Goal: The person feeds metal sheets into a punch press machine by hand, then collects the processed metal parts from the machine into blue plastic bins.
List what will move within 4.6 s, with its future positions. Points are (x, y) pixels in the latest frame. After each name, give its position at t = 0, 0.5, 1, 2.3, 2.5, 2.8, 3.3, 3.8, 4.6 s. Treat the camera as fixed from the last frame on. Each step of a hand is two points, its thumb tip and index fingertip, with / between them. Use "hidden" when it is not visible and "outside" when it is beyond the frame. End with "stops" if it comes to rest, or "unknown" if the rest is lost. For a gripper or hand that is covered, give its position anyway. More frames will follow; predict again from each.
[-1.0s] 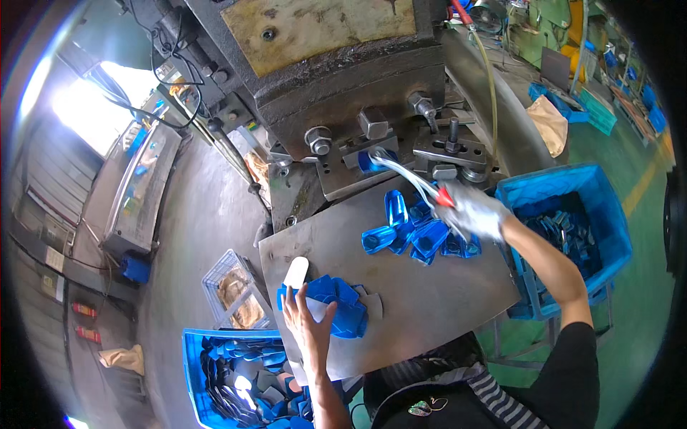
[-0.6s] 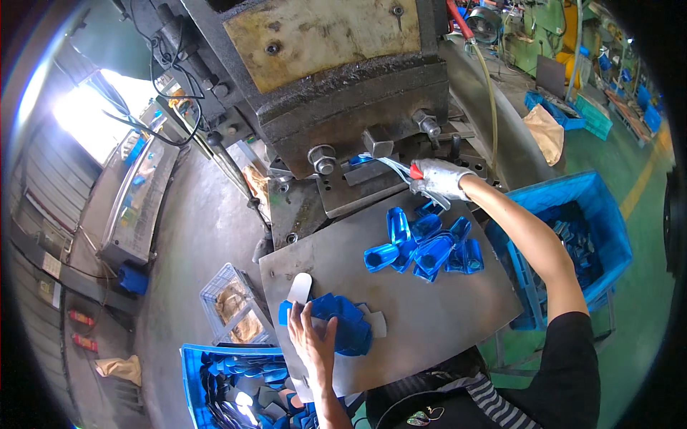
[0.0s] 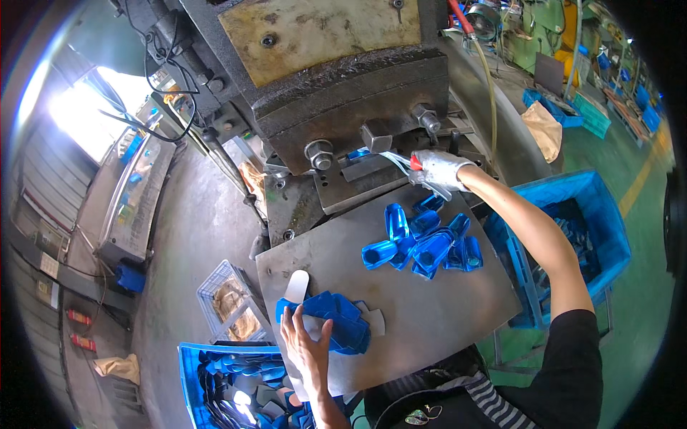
metal tongs with red handle: (406, 165) (408, 155) (455, 234) (400, 194) (443, 235) (416, 306) (408, 169) (406, 163) (435, 193)
blue metal sheet piece: (357, 153) (360, 152) (367, 148) (354, 165) (395, 219) stops
blue metal sheet piece: (313, 325) (313, 326) (311, 322) (342, 309) (353, 297) (361, 290) (359, 156) stops
left hand: (328, 323)/(299, 308) (325, 328)/(297, 313) (327, 329)/(296, 308) (303, 299)/(331, 279) (310, 289)/(342, 257) (320, 283)/(349, 252) (357, 331)/(339, 306) (359, 353)/(350, 318) (349, 342)/(338, 311)
right hand: (415, 181)/(420, 173) (415, 170)/(422, 165) (479, 270)/(472, 260) (411, 213)/(419, 211) (462, 267)/(466, 250) (447, 323)/(448, 300) (415, 186)/(425, 182) (412, 177)/(419, 171) (445, 212)/(450, 214)

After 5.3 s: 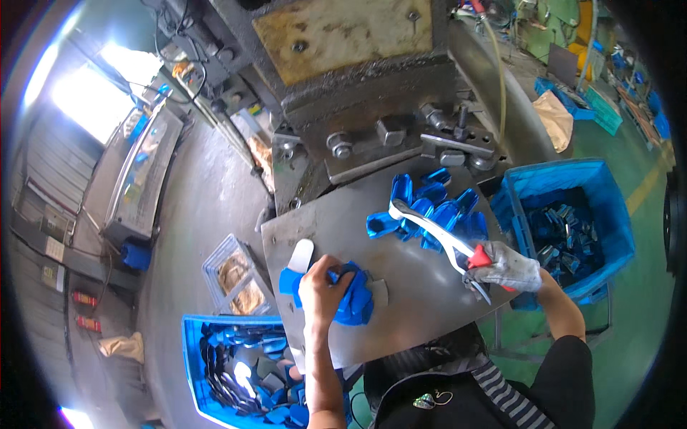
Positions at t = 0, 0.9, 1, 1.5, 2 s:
metal tongs with red handle: (449, 240) (446, 186) (452, 209) (444, 208) (408, 139)
blue metal sheet piece: hidden (392, 151) (403, 185) hidden hidden
blue metal sheet piece: (338, 277) (360, 260) (363, 257) (384, 183) (366, 122)
left hand: (347, 277)/(335, 261) (341, 262)/(355, 252) (341, 258)/(360, 248) (363, 281)/(343, 255) (351, 294)/(339, 273)
right hand: (468, 276)/(462, 262) (460, 221)/(464, 210) (471, 240)/(477, 223) (464, 239)/(469, 222) (416, 156)/(424, 152)

